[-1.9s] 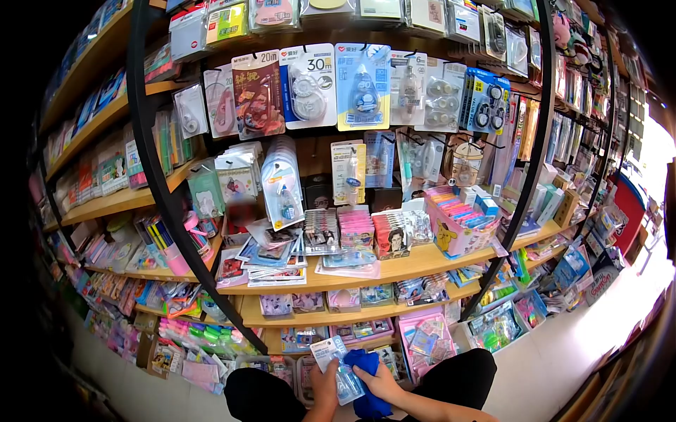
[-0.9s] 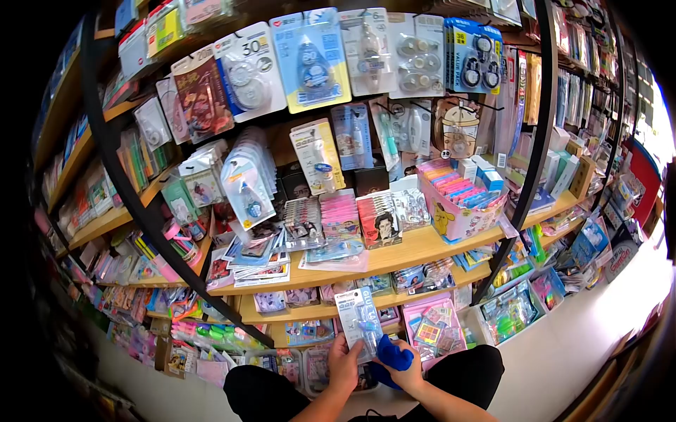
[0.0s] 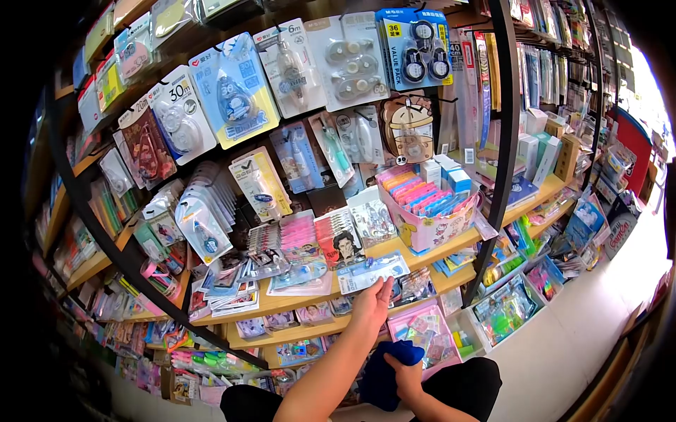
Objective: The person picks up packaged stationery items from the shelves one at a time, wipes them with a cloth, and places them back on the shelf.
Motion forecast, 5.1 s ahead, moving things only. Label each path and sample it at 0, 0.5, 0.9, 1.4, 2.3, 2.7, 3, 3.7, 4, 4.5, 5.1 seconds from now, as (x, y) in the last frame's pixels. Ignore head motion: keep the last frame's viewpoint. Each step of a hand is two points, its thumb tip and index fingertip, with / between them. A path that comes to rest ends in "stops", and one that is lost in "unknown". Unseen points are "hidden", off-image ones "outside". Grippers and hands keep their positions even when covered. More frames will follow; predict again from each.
dark blue cloth: (386, 371) (376, 373) (373, 372) (371, 373) (333, 393) (335, 396) (331, 396) (329, 405) (318, 391) (305, 407) (333, 406)
yellow correction tape pack: (260, 185) (260, 185) (258, 183) (254, 209) (298, 372) (309, 374) (310, 380) (290, 378) (308, 379) (277, 378) (277, 383)
left hand: (378, 277)/(377, 275) (284, 227)/(254, 225) (276, 201)/(244, 205) (263, 220)/(256, 221) (311, 385)/(307, 367) (305, 384)/(314, 371) (310, 392)/(302, 373) (279, 382)/(304, 372) (293, 385)/(317, 377) (263, 378)/(290, 373) (255, 379)/(282, 369)
right hand: (385, 357)/(391, 351) (373, 360)/(378, 353) (372, 357)/(377, 350) (368, 358)/(374, 351) (322, 395)/(327, 377) (322, 387)/(324, 380) (319, 381)/(320, 374) (313, 406)/(325, 399) (298, 384)/(314, 371) (298, 412)/(301, 395) (314, 394)/(325, 389)

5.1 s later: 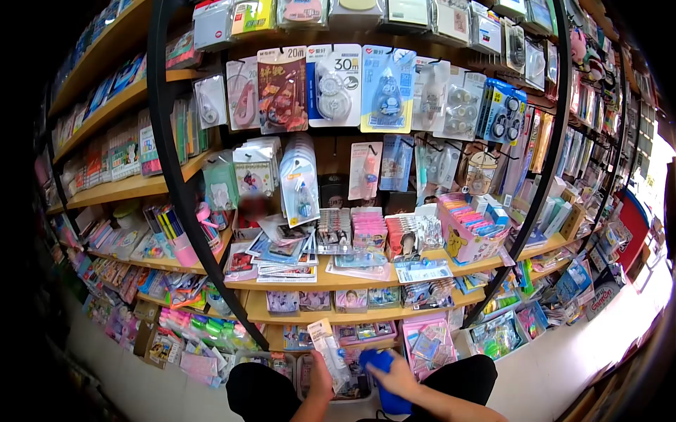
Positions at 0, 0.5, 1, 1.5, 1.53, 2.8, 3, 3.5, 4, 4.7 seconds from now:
dark blue cloth: (383, 379) (376, 370) (394, 367) (385, 348) (385, 348) (375, 369) (374, 370) (375, 369) (369, 371) (373, 367)
yellow correction tape pack: (331, 354) (361, 375) (372, 368) (381, 372) (382, 372) (449, 257) (447, 259) (374, 246) (280, 245) (289, 243)
left hand: (307, 349)/(334, 342) (353, 371)/(361, 369) (352, 360)/(351, 359) (382, 371)/(368, 364) (384, 370)/(369, 362) (444, 262)/(441, 255) (440, 263)/(438, 256) (365, 250)/(368, 238) (286, 237)/(277, 231) (310, 228)/(302, 216)
right hand: (368, 366)/(376, 363) (365, 351)/(369, 348) (386, 344)/(370, 348) (382, 347)/(371, 353) (384, 347)/(371, 353) (382, 361)/(373, 361) (382, 359)/(373, 360) (381, 358)/(371, 361) (375, 363)/(367, 363) (379, 357)/(373, 356)

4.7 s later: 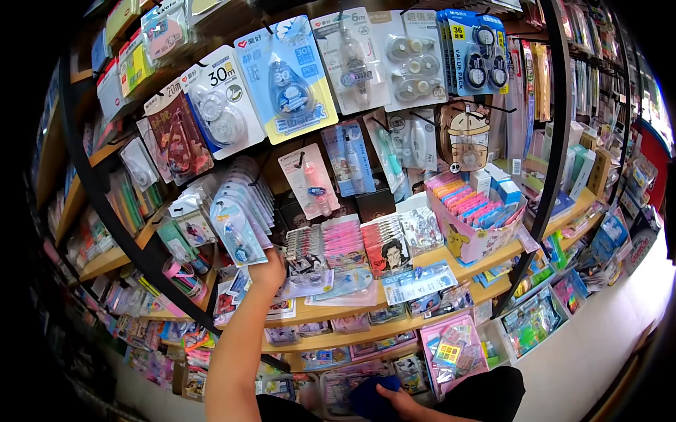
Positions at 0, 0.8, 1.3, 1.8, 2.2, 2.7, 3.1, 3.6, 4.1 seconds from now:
dark blue cloth: (373, 398) hidden hidden hidden (380, 396) (381, 392) (386, 393) (361, 387) (348, 403)
pale pink correction tape pack: (308, 181) (308, 181) (308, 181) (308, 181) (308, 181) (309, 185) (303, 274) (345, 397) hidden

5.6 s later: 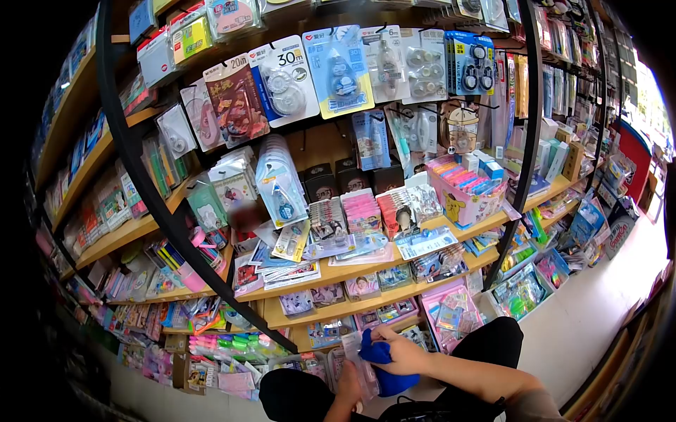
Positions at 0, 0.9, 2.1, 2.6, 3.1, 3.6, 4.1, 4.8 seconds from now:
dark blue cloth: (384, 364) (363, 362) (389, 327) (401, 373) (405, 357) (405, 352) (400, 354) (397, 350)
pale pink correction tape pack: (359, 364) (330, 351) (374, 351) (333, 333) (349, 327) (327, 310) (285, 247) (300, 230)
left hand: (345, 360)/(362, 354) (323, 351)/(342, 340) (374, 347)/(378, 340) (321, 330)/(341, 315) (340, 324)/(363, 311) (324, 296)/(333, 294) (299, 249)/(278, 234) (315, 247)/(300, 224)
right hand: (372, 360)/(370, 341) (362, 385)/(350, 361) (380, 339)/(377, 326) (396, 365)/(406, 368) (401, 340)/(400, 344) (402, 340)/(400, 344) (400, 344)/(398, 347) (398, 339)/(394, 343)

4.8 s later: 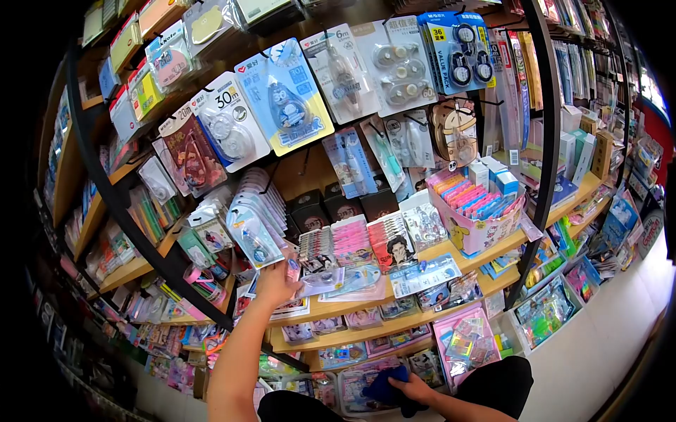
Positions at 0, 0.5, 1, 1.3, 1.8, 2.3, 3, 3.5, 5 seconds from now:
dark blue cloth: (389, 387) (388, 385) (388, 384) (391, 380) (395, 381) (406, 376) (361, 407) (348, 399) (372, 380)
blue pen-style tape pack: (350, 162) (350, 162) (350, 162) (347, 161) (346, 189) (354, 229) (317, 362) (348, 368) (350, 386)
left hand: (299, 285)/(284, 261) (308, 295)/(291, 266) (377, 183)/(331, 173) (364, 169)/(329, 167) (355, 193)/(335, 192) (366, 253)/(352, 236) (306, 371)/(335, 353) (336, 396)/(355, 371) (352, 395)/(361, 389)
right hand: (390, 378)/(387, 380) (389, 379)/(387, 381) (391, 378)/(390, 383) (395, 372)/(391, 379) (400, 371)/(397, 374) (420, 358)/(414, 358) (368, 389)/(365, 382) (345, 386)/(350, 373) (358, 358)/(361, 358)

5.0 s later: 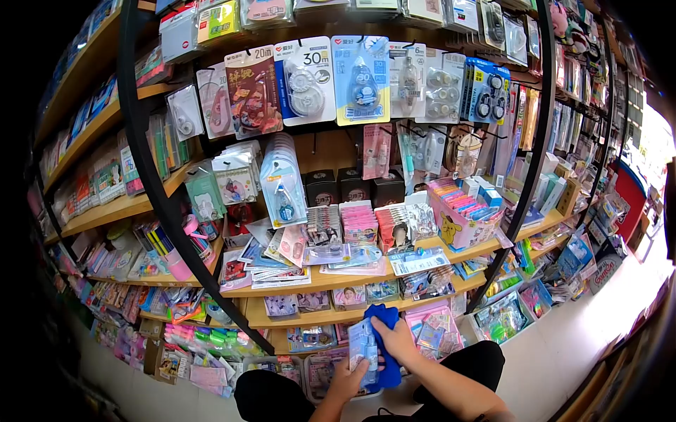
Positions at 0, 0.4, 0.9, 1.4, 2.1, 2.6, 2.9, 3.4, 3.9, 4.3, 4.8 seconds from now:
dark blue cloth: (384, 344) (392, 328) (394, 368) (391, 357) (396, 351) (404, 335) (426, 295) (421, 296) (421, 302) (425, 304) (418, 307)
blue pen-style tape pack: (362, 351) (371, 347) (368, 302) (443, 230) (432, 216) (432, 221) stops
pink pen-style tape pack: (376, 151) (376, 151) (376, 151) (376, 151) (376, 151) (376, 151) (376, 151) (376, 146) (384, 158) (389, 212) (406, 298)
left hand: (367, 360)/(372, 354) (359, 349)/(358, 349) (356, 308)/(358, 303) (436, 231)/(436, 230) (426, 219)/(422, 216) (416, 210)/(409, 201) (401, 195)/(391, 188) (395, 157)/(362, 148) (398, 158)/(374, 149) (409, 219)/(379, 208) (417, 310)/(405, 298)
right hand: (374, 322)/(373, 324) (383, 323)/(368, 331) (396, 342)/(384, 347) (396, 334)/(386, 339) (405, 329)/(395, 335) (418, 310)/(405, 314) (439, 275)/(428, 278) (430, 276)/(420, 279) (430, 281)/(421, 284) (438, 280)/(425, 283) (418, 300)/(411, 296)

